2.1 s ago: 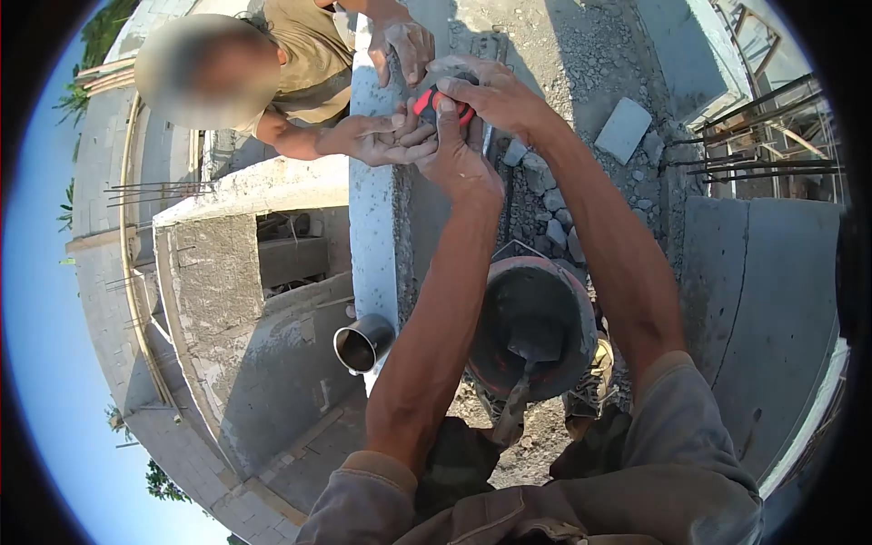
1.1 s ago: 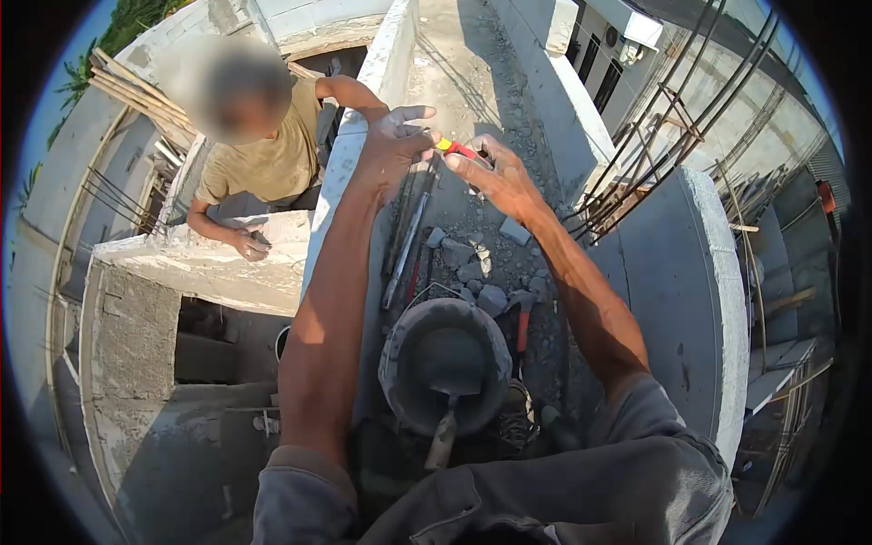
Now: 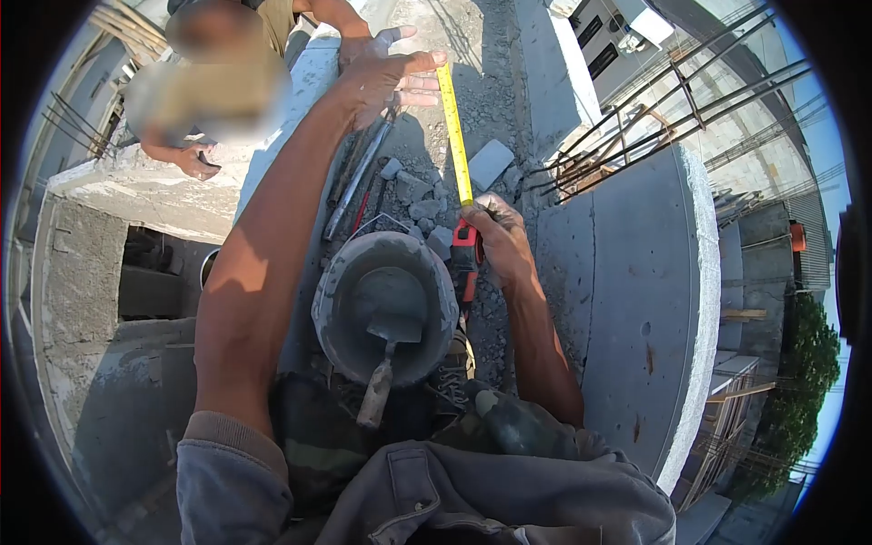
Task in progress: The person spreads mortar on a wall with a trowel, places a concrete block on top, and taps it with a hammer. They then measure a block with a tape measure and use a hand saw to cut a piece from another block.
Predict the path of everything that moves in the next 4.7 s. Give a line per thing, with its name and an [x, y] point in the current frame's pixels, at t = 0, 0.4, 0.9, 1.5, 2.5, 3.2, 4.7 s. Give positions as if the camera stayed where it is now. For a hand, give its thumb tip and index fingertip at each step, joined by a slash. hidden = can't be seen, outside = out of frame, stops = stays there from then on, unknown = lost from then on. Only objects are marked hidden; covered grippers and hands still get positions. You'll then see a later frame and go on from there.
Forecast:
red and black tape measure: [466, 245] [485, 258] [526, 390] [564, 195] [536, 270] [550, 268] [545, 265]
left hand: [442, 60]/[431, 52] [472, 150]/[473, 159] [465, 101]/[461, 118] [431, 139]/[420, 143] [573, 127]/[575, 130] stops
right hand: [467, 208]/[467, 216] [493, 228]/[483, 232] [521, 368]/[512, 371] [578, 203]/[570, 209] [559, 240]/[550, 255] [575, 241]/[567, 258] [574, 239]/[563, 245]

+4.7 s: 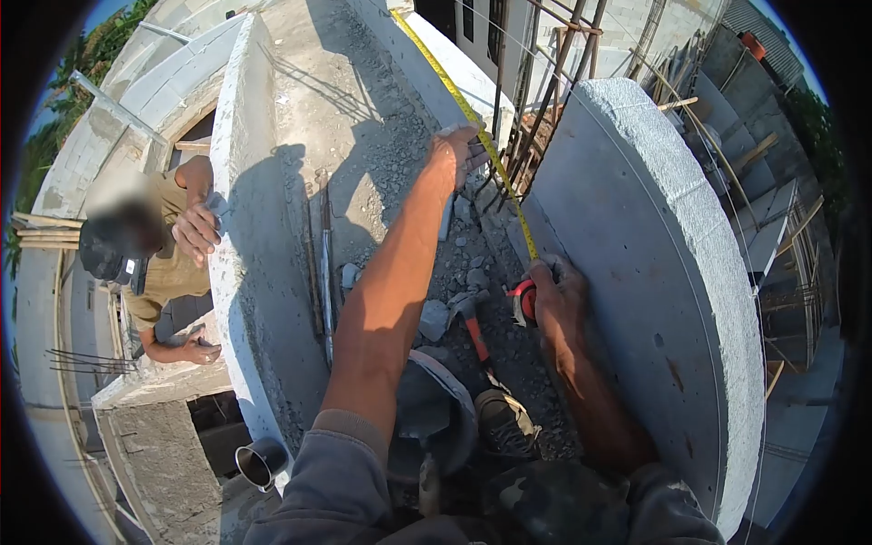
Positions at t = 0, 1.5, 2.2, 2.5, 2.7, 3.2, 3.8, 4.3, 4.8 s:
red and black tape measure: [525, 302] [532, 296] [533, 294] [533, 298] [507, 328] [456, 380] [456, 354] [373, 423] [375, 406]
left hand: [476, 125]/[481, 127] [489, 126]/[490, 123] [489, 125]/[490, 125] [488, 126]/[490, 126] [466, 133]/[475, 135] [398, 193]/[407, 199] [395, 237]/[399, 236] [236, 330]/[237, 300] [266, 336]/[260, 325]
right hand: [535, 266]/[531, 273] [539, 256]/[533, 261] [538, 257]/[532, 261] [538, 260]/[532, 265] [516, 292]/[514, 301] [439, 342]/[434, 352] [418, 304]/[411, 318] [368, 438]/[343, 370] [369, 414]/[346, 368]

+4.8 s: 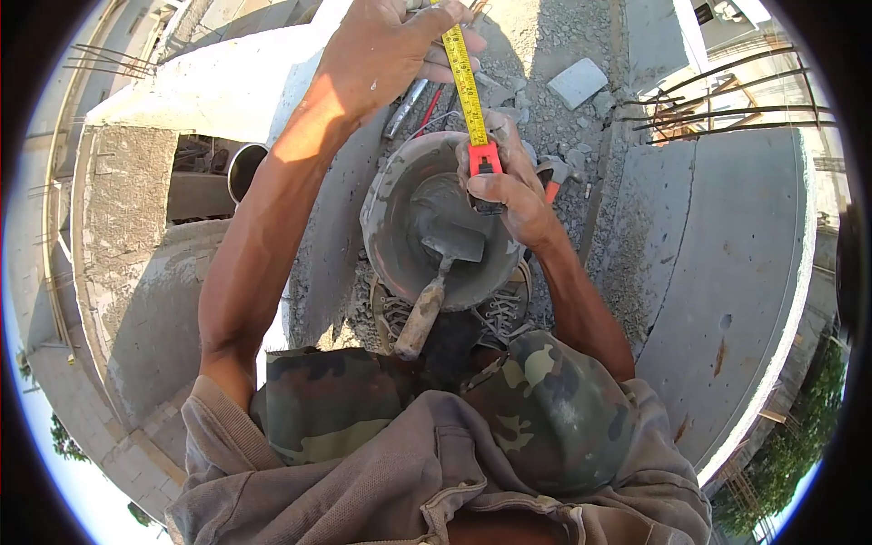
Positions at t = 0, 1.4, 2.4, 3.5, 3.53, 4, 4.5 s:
red and black tape measure: [485, 176] [483, 141] [406, 111] [330, 182] [325, 182] [175, 74] [206, 441]
left hand: [432, 21]/[425, 12] [474, 77]/[465, 91] [415, 45]/[433, 59] [339, 88]/[359, 101] [329, 85]/[350, 98] outside [191, 379]/[209, 382]
right hand: [476, 179]/[468, 122] [504, 109]/[464, 114] [574, 119]/[574, 117] [599, 97]/[609, 87] [594, 99]/[603, 90] [585, 101]/[593, 85] outside

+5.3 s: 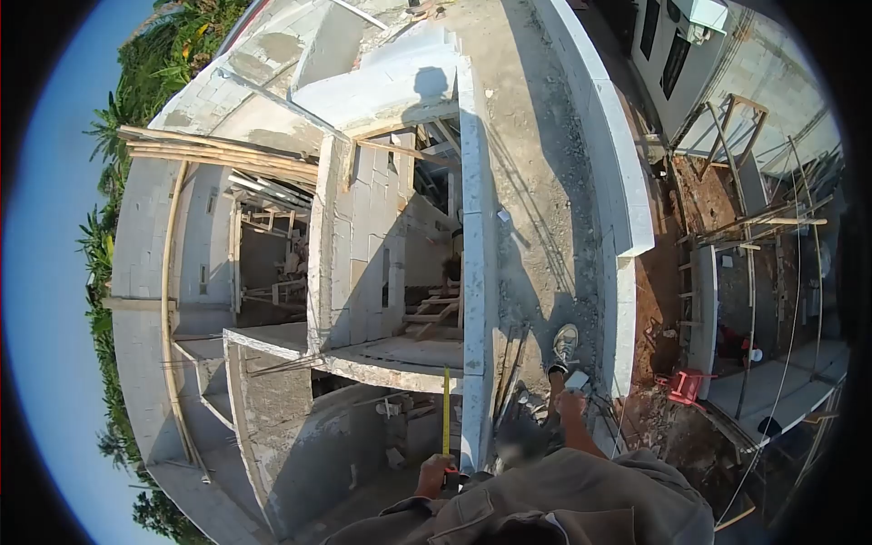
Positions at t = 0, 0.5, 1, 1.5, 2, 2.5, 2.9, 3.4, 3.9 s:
red and black tape measure: [451, 478] [455, 302] [450, 50] [448, 10] [429, 11] [429, 41] [431, 45] [468, 47] [479, 53]
left hand: [446, 457]/[452, 459] [448, 283]/[458, 285] [438, 43]/[448, 46] [439, 9]/[444, 10] [418, 15]/[423, 16] [419, 48]/[424, 48] [419, 49]/[425, 50] [450, 50]/[456, 52] [456, 52]/[463, 54]
right hand: [570, 389]/[567, 388] [605, 211]/[602, 220] [612, 82]/[614, 81] outside outside [381, 54]/[375, 56] [384, 66]/[382, 65] [378, 76]/[376, 78] [373, 80]/[369, 82]

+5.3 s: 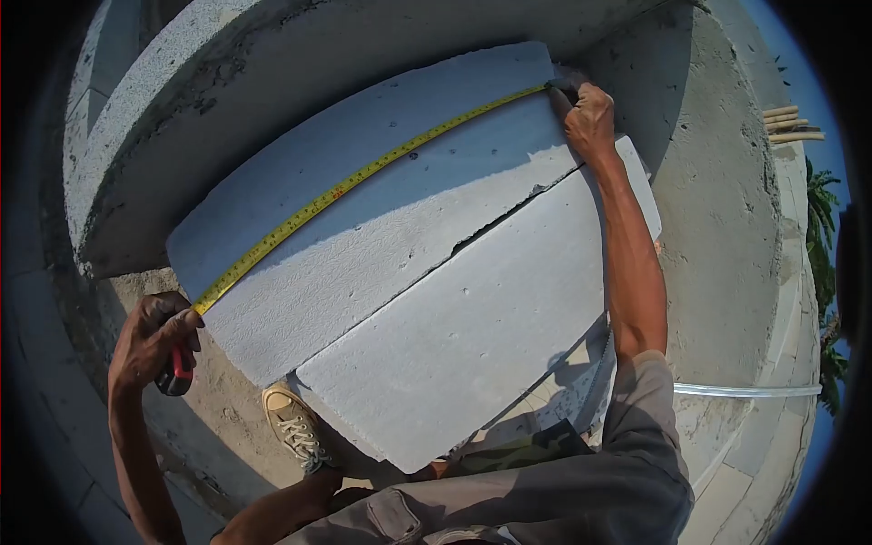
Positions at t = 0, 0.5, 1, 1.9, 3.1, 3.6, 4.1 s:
red and black tape measure: [174, 365] [162, 351] [152, 333] [247, 375] hidden hidden hidden
pale concrete block with chipped end: [381, 204] [381, 204] [381, 204] [381, 204] [381, 204] [381, 161] [371, 165]
left hand: [195, 312]/[193, 331] [176, 298]/[178, 308] [168, 289]/[171, 295] [276, 482]/[262, 446] [317, 309]/[299, 233] [228, 303]/[202, 287] [225, 290]/[214, 294]
right hand: [558, 91]/[566, 94] [543, 77]/[552, 78] [544, 66]/[553, 63] [644, 204]/[642, 195] [403, 313]/[374, 279] [363, 237]/[388, 200] [486, 174]/[518, 148]

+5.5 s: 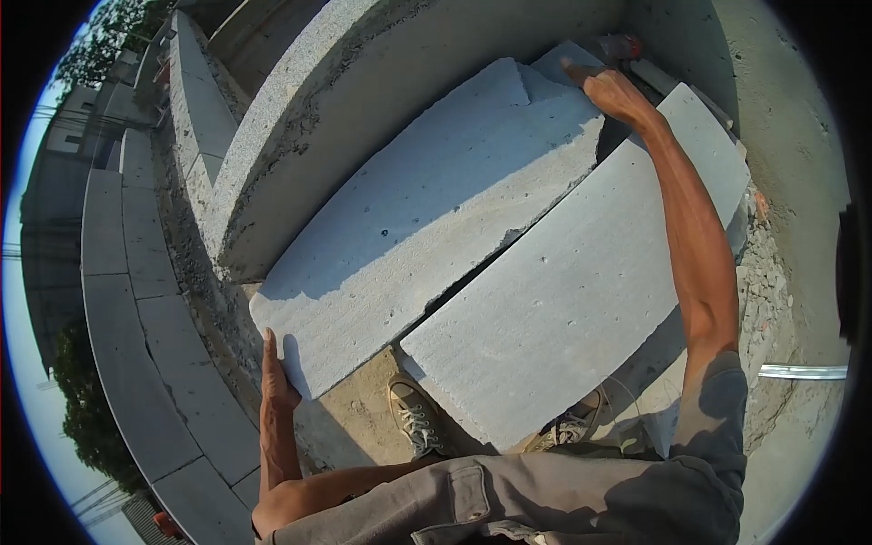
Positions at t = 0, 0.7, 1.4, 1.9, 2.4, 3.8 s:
pale concrete block with chipped end: [429, 218] [446, 197] [547, 238] [533, 194] [553, 218] [526, 233]
hand saw: hidden hidden [744, 358] [744, 358] hidden [695, 208]
left hand: [272, 331]/[295, 326] [283, 331]/[303, 316] [313, 291]/[322, 277] [324, 284]/[294, 223] [322, 238]/[342, 241] [340, 216]/[324, 200]
right hand: [572, 72]/[604, 108] [577, 36]/[551, 38] [794, 246]/[774, 225] [752, 382]/[760, 380] [681, 322]/[693, 315] [639, 207]/[631, 205]

